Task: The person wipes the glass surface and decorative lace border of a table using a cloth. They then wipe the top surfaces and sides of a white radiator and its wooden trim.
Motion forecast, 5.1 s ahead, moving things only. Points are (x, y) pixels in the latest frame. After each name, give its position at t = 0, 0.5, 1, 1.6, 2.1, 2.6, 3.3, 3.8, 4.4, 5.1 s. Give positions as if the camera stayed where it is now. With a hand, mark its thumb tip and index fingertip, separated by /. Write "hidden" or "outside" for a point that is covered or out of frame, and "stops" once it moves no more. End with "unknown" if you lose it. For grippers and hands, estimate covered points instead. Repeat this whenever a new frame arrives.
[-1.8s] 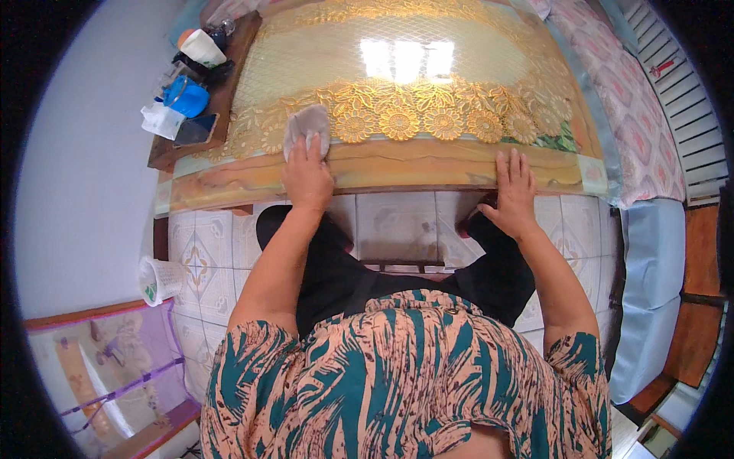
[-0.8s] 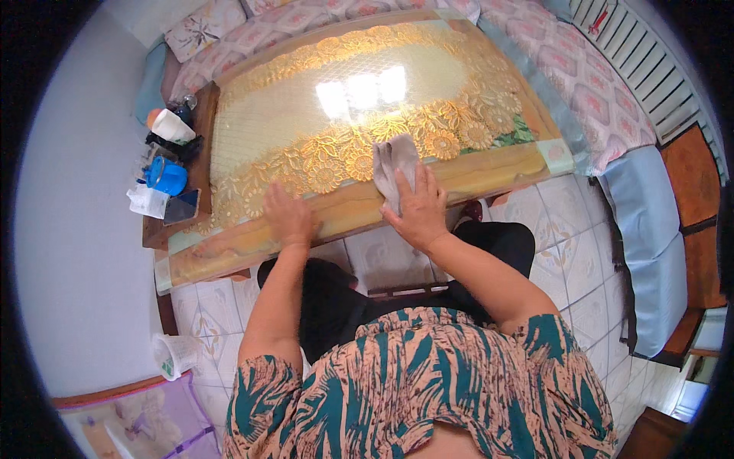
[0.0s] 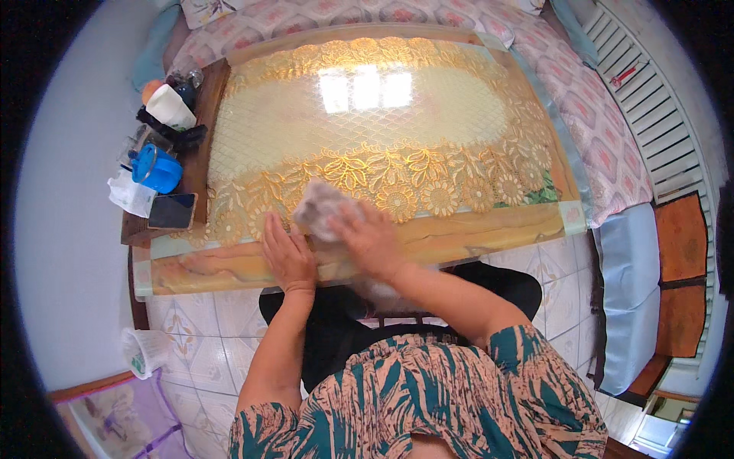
gray cleaning cloth: (325, 211) (507, 204) (249, 215) (537, 166) (420, 204) (444, 132) (564, 185) (549, 207) (439, 207) (417, 180)
left hand: (295, 228)/(275, 214) (300, 231)/(278, 217) (288, 241)/(261, 224) (285, 237)/(267, 223) (371, 212)/(357, 186) (406, 213)/(383, 189) (409, 214)/(387, 188) (407, 207)/(384, 184) (400, 209)/(381, 185) (406, 214)/(386, 188)
right hand: (361, 237)/(345, 217) (499, 235)/(503, 213) (274, 233)/(255, 220) (528, 193)/(533, 172) (428, 235)/(425, 210) (450, 159)/(444, 140) (549, 203)/(555, 190) (545, 237)/(547, 220) (452, 236)/(450, 215) (427, 209)/(421, 190)

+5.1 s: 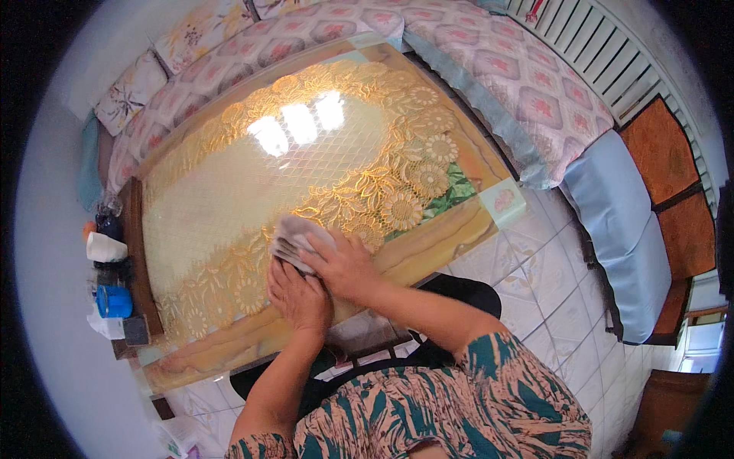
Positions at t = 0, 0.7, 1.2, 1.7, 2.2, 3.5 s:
gray cleaning cloth: (300, 242) (503, 178) (490, 211) (438, 234) (300, 293) (157, 369)
left hand: (309, 274)/(280, 258) (310, 273)/(283, 257) (311, 265)/(286, 249) (300, 309)/(293, 292) (310, 331)/(282, 312) (178, 375)/(163, 366)
right hand: (321, 266)/(308, 250) (491, 204)/(499, 185) (482, 244)/(481, 222) (446, 267)/(440, 247) (326, 306)/(320, 279) (400, 274)/(408, 258)

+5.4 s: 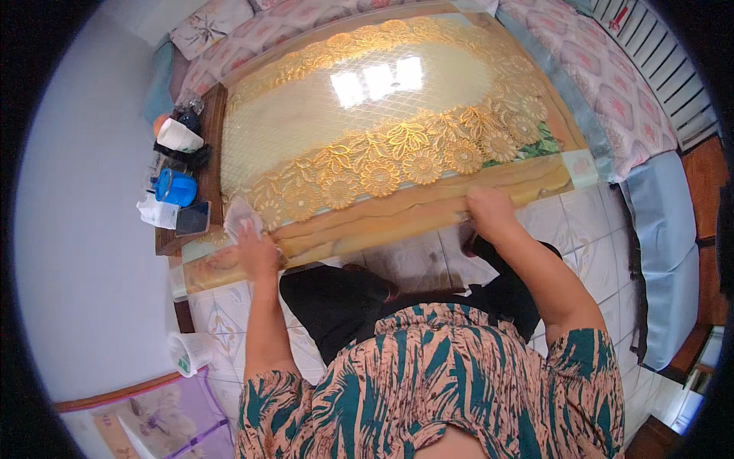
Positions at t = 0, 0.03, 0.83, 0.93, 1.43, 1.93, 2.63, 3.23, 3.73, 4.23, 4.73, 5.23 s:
gray cleaning cloth: (242, 220) (247, 224) (428, 173) (434, 167) (535, 154) (464, 106) (354, 149) (539, 75) (426, 174) (495, 152) (474, 94) (496, 156)
left hand: (275, 234)/(265, 217) (279, 235)/(267, 218) (351, 184)/(332, 167) (351, 186)/(331, 171) (351, 193)/(331, 177) (348, 198)/(330, 179) (342, 204)/(325, 186) (346, 207)/(328, 187) (342, 197)/(326, 179) (343, 198)/(325, 178) (346, 202)/(328, 182) (349, 200)/(331, 179)
right hand: (476, 207)/(475, 206) (475, 207)/(473, 206) (417, 216)/(421, 184) (430, 210)/(429, 181) (510, 185)/(512, 168) (473, 128)/(463, 116) (368, 172)/(356, 157) (532, 91)/(531, 79) (453, 196)/(444, 181) (483, 185)/(482, 168) (486, 117)/(478, 105) (496, 194)/(496, 169)

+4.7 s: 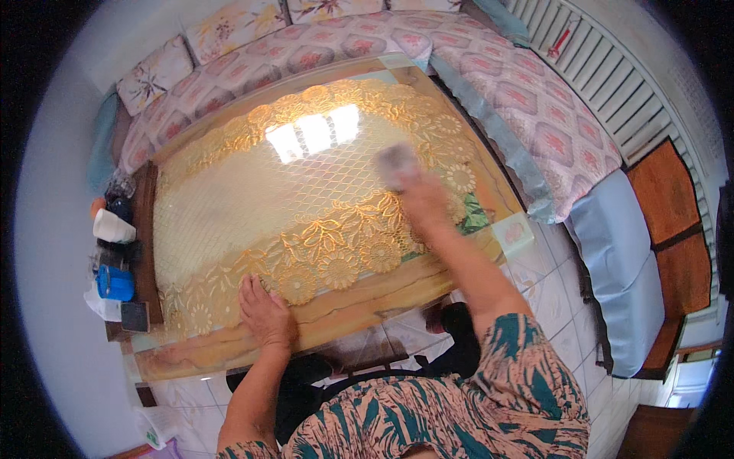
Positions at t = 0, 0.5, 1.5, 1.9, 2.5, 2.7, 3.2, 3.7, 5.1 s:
gray cleaning cloth: (397, 166) (420, 237) (287, 218) (440, 187) (290, 277) (311, 263) (192, 254) (359, 217) (199, 192)
left hand: (273, 296)/(253, 276) (275, 294)/(256, 275) (282, 292)/(261, 274) (283, 295)/(261, 277) (280, 279)/(260, 274) (330, 288)/(299, 268) (215, 259)/(197, 244) (344, 244)/(354, 221) (211, 203)/(197, 200)
right hand: (410, 191)/(402, 178) (422, 276)/(420, 252) (313, 236)/(299, 225) (434, 218)/(438, 193) (401, 262)/(412, 234) (428, 249)/(441, 224) (422, 260)/(436, 231) (426, 264)/(439, 235) (422, 269)/(436, 237)

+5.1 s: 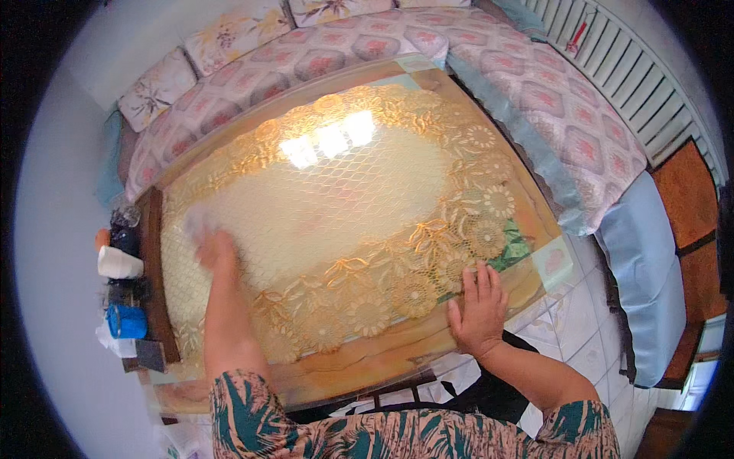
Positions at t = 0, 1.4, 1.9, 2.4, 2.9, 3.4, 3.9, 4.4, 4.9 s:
gray cleaning cloth: (202, 224) (396, 306) (206, 363) (157, 388) (145, 384) (143, 381) (156, 398) (207, 383) (194, 317)
left hand: (216, 235)/(201, 232) (382, 333)/(391, 312) (224, 383)/(212, 364) (177, 399)/(164, 388) (164, 391)/(151, 385) (164, 388)/(148, 383) (175, 408)/(161, 397) (230, 397)/(211, 385) (218, 328)/(205, 311)
right hand: (450, 305)/(466, 270) (463, 277)/(471, 250) (431, 344)/(439, 324) (433, 349)/(433, 317) (439, 352)/(436, 316) (437, 355)/(436, 319) (426, 352)/(423, 322) (416, 355)/(415, 321) (455, 340)/(462, 306)

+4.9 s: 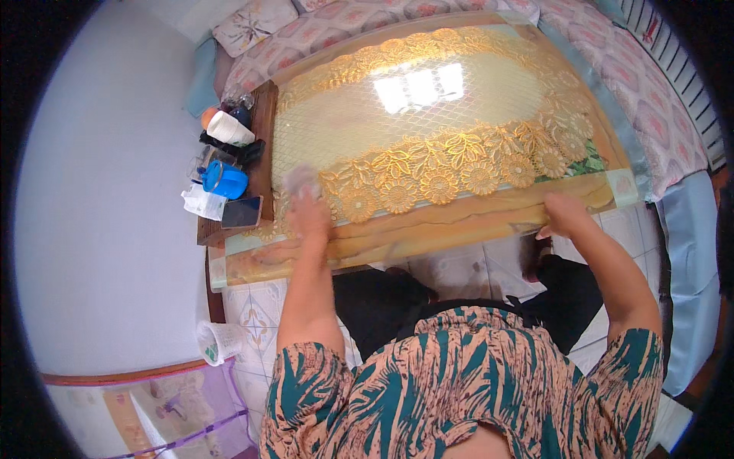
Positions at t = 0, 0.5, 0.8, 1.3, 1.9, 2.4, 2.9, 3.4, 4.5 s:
gray cleaning cloth: (302, 185) (427, 205) (310, 218) (479, 210) (595, 173) (410, 207) (623, 173) (416, 146) (587, 170)
left hand: (321, 201)/(312, 184) (418, 236)/(423, 216) (335, 239)/(318, 222) (404, 210)/(388, 187) (367, 218)/(351, 204) (365, 222)/(349, 207) unknown
right hand: (543, 240)/(551, 210) (541, 240)/(552, 212) (539, 237)/(547, 213) (488, 224)/(505, 189) (576, 202)/(579, 181) (437, 230)/(429, 218) (604, 187)/(611, 173) (440, 166)/(435, 155) (575, 201)/(575, 180)

